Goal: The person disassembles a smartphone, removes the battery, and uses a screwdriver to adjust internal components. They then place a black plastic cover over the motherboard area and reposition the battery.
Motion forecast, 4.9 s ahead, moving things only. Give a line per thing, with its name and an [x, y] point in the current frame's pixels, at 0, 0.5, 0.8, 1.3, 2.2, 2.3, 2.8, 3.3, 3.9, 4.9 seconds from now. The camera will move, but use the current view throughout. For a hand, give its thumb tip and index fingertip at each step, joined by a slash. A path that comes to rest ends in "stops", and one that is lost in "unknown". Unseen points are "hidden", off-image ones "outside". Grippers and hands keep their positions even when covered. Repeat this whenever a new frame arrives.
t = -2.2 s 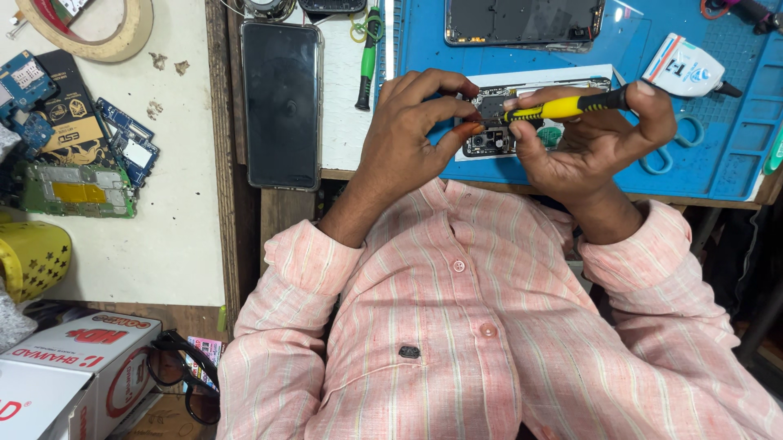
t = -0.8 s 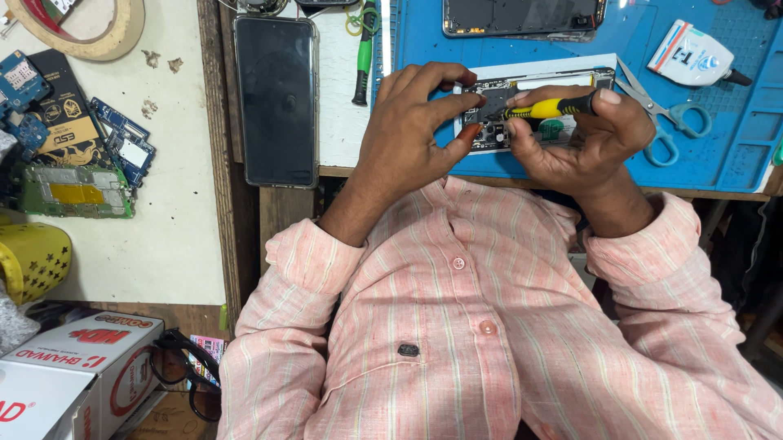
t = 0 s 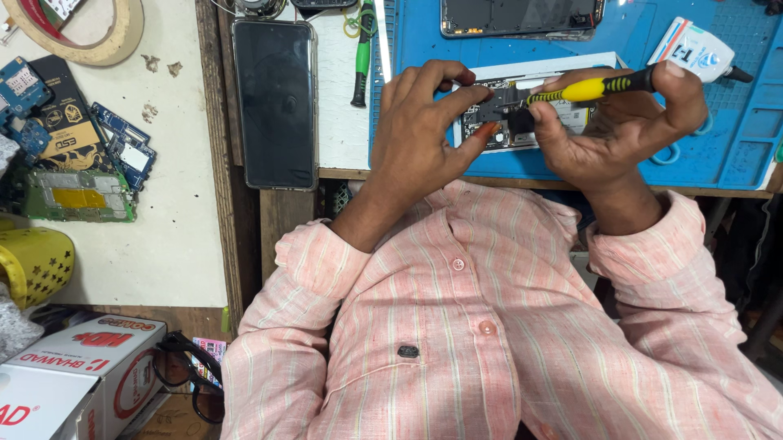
yellow and black screwdriver: [584, 90] [564, 102] [612, 82] [631, 78] [625, 81] [626, 81] [625, 77] [583, 92] [577, 93] [567, 95]
left hand: [492, 132]/[486, 91] [493, 131]/[488, 90] [490, 128]/[490, 90] [495, 141]/[493, 93] [489, 140]/[495, 94] [488, 141]/[496, 93] [480, 143]/[496, 95] [477, 145]/[489, 96] [476, 141]/[472, 59] [476, 139]/[479, 64]
right hand: [535, 106]/[654, 68] [521, 115]/[627, 88] [559, 98]/[698, 53] [573, 100]/[720, 53] [569, 109]/[713, 57] [570, 108]/[715, 56] [570, 106]/[715, 59] [535, 114]/[654, 69] [529, 105]/[647, 76] [524, 104]/[635, 76]

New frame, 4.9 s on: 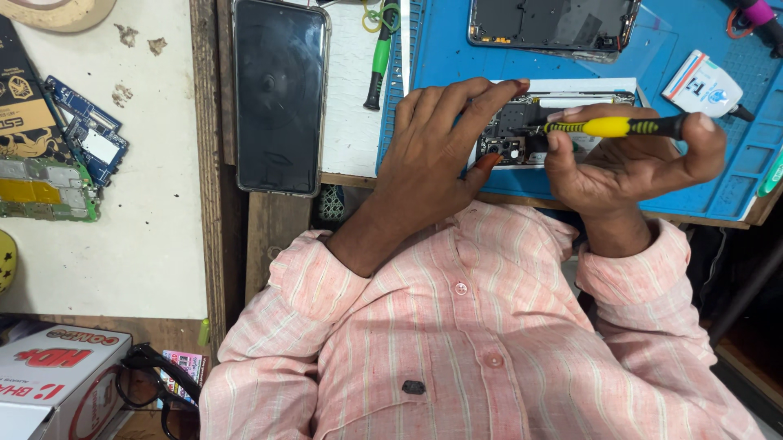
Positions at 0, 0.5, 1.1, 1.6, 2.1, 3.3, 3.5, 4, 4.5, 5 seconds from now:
yellow and black screwdriver: [608, 127] [641, 124] [655, 128] [662, 126] [603, 124] [589, 126] [586, 127] [607, 111] [586, 118] [580, 113]
left hand: [496, 157]/[517, 82] [497, 158]/[523, 91] [499, 165]/[528, 93] [499, 162]/[521, 88] [498, 164]/[518, 81] [490, 166]/[503, 112] [490, 166]/[504, 113] [492, 165]/[511, 82] [491, 165]/[506, 73] [490, 165]/[507, 74]
right hand: [553, 127]/[694, 120] [583, 128]/[746, 116] [590, 128]/[754, 120] [594, 131]/[752, 124] [550, 128]/[681, 112] [540, 133]/[661, 112] [537, 133]/[656, 112] [553, 117]/[688, 97] [537, 122]/[657, 104] [532, 121]/[657, 99]

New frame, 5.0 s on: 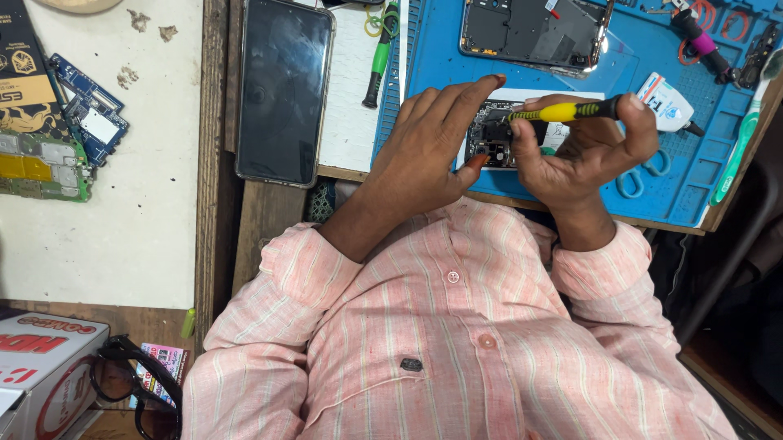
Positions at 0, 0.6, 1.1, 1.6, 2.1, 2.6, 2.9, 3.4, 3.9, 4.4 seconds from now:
yellow and black screwdriver: [559, 112] [631, 103] [637, 110] [630, 111] [635, 110] stops
left hand: [478, 163]/[496, 75] [482, 163]/[502, 75] [485, 163]/[501, 79] [491, 167]/[502, 82] [494, 167]/[502, 85] [495, 169]/[506, 83] [497, 172]/[511, 78] [492, 178]/[510, 81] stops
right hand: [517, 121]/[625, 97] [580, 109]/[715, 92] [587, 114]/[714, 100] [584, 114]/[704, 100] [587, 113]/[707, 100] stops

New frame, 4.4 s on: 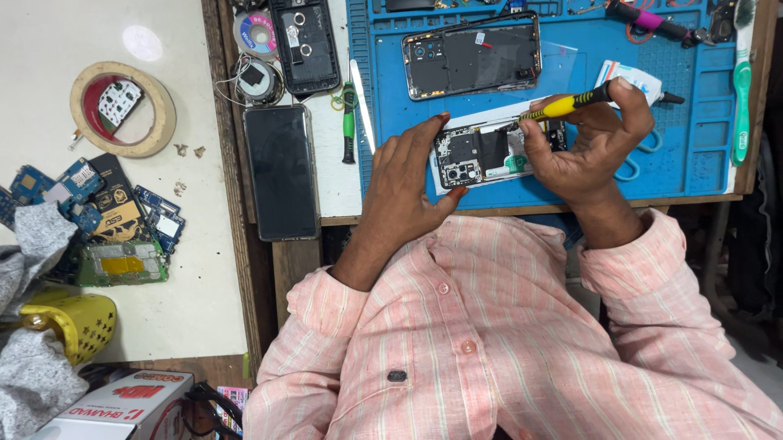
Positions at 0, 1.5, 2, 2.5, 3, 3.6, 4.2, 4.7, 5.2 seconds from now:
yellow and black screwdriver: [560, 106] [563, 105] [564, 105] [555, 111] [545, 118] [544, 121] [588, 100] [699, 55] [635, 66]
right hand: [527, 120]/[612, 83] [529, 118]/[620, 81] [530, 121]/[618, 80] [521, 123]/[608, 86] [516, 131]/[597, 92] [516, 134]/[598, 96] [555, 111]/[662, 76] [663, 77]/[779, 30] [615, 92]/[659, 6]

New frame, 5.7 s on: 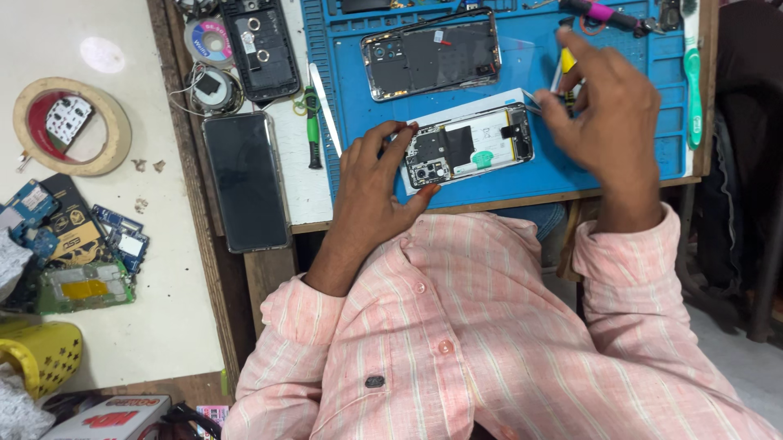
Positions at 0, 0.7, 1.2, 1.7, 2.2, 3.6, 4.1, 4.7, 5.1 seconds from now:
black plastic motherboard cover: [439, 149] [438, 150] [430, 152] [438, 155] [439, 156] [444, 165] stops
left hand: [436, 190]/[411, 127] [436, 193]/[412, 128] [434, 193]/[409, 130] [434, 192]/[414, 131] [434, 194]/[414, 133] [431, 188]/[421, 142] stops
right hand: [536, 102]/[558, 42] [451, 163]/[466, 124] [449, 172]/[456, 153] [471, 141]/[446, 128] [473, 144]/[448, 134] [489, 149]/[459, 142] [474, 132]/[438, 130] [479, 152]/[446, 133] [475, 143]/[455, 141]

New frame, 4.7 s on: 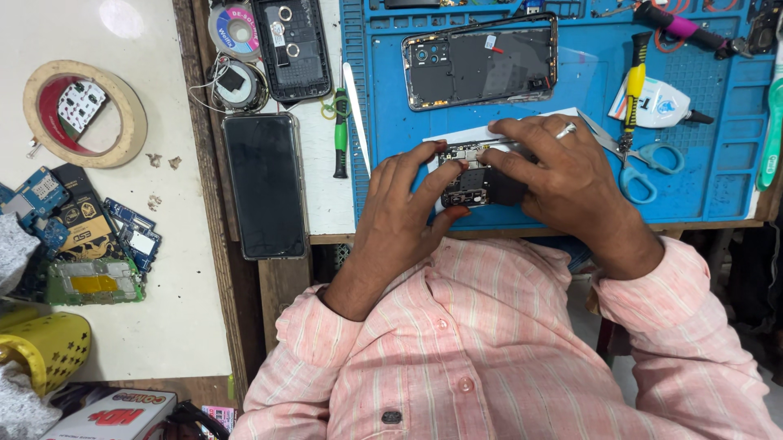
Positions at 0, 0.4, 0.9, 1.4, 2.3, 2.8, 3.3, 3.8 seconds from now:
left hand: [464, 214]/[461, 164] [464, 214]/[460, 163] [468, 216]/[458, 160] [468, 217]/[454, 151] [465, 203]/[455, 148] [463, 205]/[458, 153] [463, 210]/[455, 163] [469, 218]/[452, 160]
right hand: [522, 177]/[489, 155] [520, 169]/[498, 165] [528, 175]/[505, 165] [530, 190]/[524, 166] [490, 191]/[500, 177] [488, 195]/[490, 166] [495, 227]/[489, 187] [503, 220]/[482, 180]

